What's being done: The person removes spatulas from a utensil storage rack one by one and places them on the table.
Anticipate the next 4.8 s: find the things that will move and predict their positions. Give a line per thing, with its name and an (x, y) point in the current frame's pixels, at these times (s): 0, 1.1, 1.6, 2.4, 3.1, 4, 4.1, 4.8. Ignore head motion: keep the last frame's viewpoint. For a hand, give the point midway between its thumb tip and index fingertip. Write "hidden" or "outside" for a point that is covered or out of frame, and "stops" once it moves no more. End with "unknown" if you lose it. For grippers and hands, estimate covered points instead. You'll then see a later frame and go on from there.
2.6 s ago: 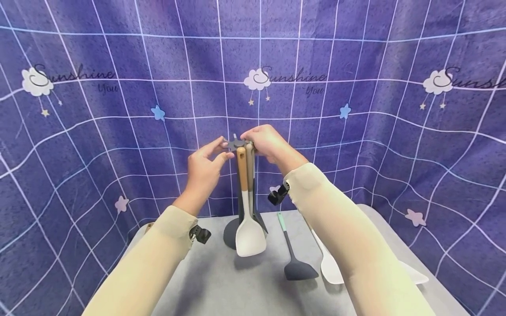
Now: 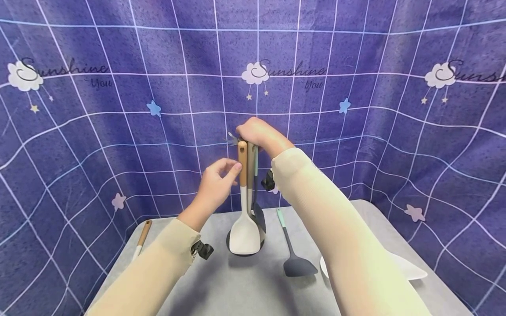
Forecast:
white spatula with wooden handle: (244, 199) (244, 198) (245, 197) (240, 200) (219, 207) (174, 237) (172, 239) (167, 249)
left hand: (236, 165) (240, 177) (240, 175) (236, 180) (211, 183) (168, 204) (167, 206) (165, 219)

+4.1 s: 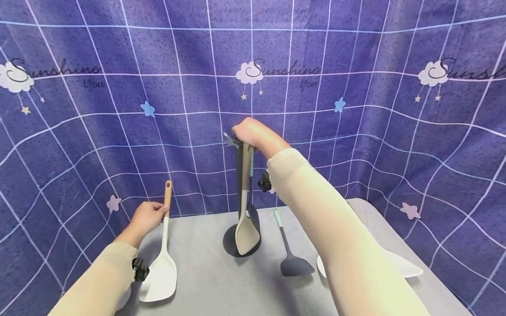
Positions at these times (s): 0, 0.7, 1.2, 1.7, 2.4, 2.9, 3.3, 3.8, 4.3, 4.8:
white spatula with wooden handle: (164, 241) (158, 252) (158, 256) (158, 258) (160, 258) (162, 275) stops
left hand: (163, 208) (160, 221) (164, 227) (162, 237) (162, 241) (167, 217) (194, 179) (221, 148) (229, 145) (221, 144)

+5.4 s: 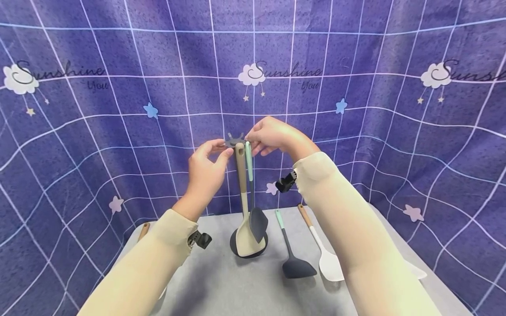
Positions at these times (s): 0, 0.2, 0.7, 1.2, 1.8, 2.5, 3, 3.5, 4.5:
left hand: (223, 145) (225, 145) (229, 146) (232, 146) (235, 146) (244, 168) (249, 177) stops
right hand: (241, 142) (242, 142) (246, 141) (235, 129) (239, 136) stops

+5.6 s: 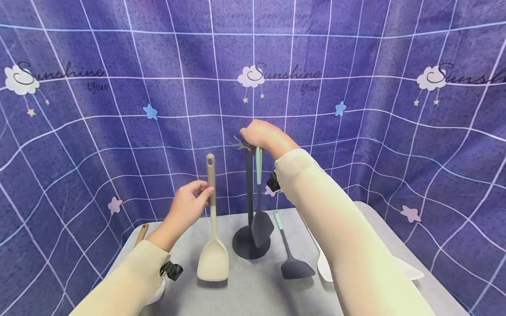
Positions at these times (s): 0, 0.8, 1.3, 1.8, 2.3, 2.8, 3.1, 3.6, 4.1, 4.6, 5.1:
beige spatula with taupe handle: (213, 219) (193, 240) (189, 248) (188, 254) (188, 257) (188, 259) (188, 260) (188, 261) (188, 270) stops
left hand: (208, 188) (189, 203) (189, 212) (192, 219) (188, 226) (189, 232) (188, 239) (187, 242) (203, 215) (227, 167) (235, 146)

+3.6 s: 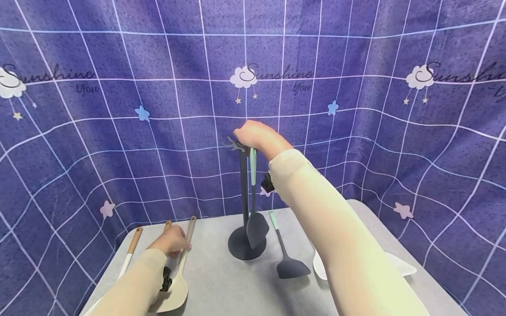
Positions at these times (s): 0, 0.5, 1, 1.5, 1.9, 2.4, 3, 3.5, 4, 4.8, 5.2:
left hand: (182, 244) (197, 217) (221, 168) (228, 147) (231, 147) (232, 144) (228, 146) (226, 148) (225, 146) stops

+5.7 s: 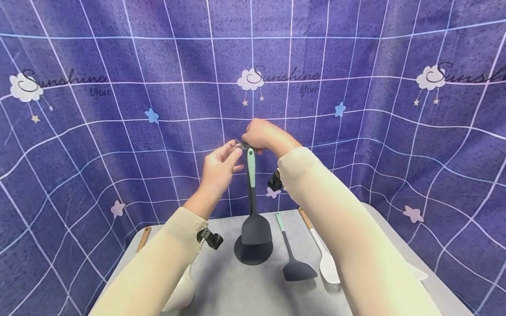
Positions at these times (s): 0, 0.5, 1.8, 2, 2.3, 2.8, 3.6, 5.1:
dark spatula with mint handle: (254, 197) (254, 197) (254, 197) (254, 198) (253, 197) (254, 199) (229, 204) (219, 250)
left hand: (233, 145) (234, 146) (251, 187) (251, 187) (250, 187) (250, 189) (224, 192) (216, 230)

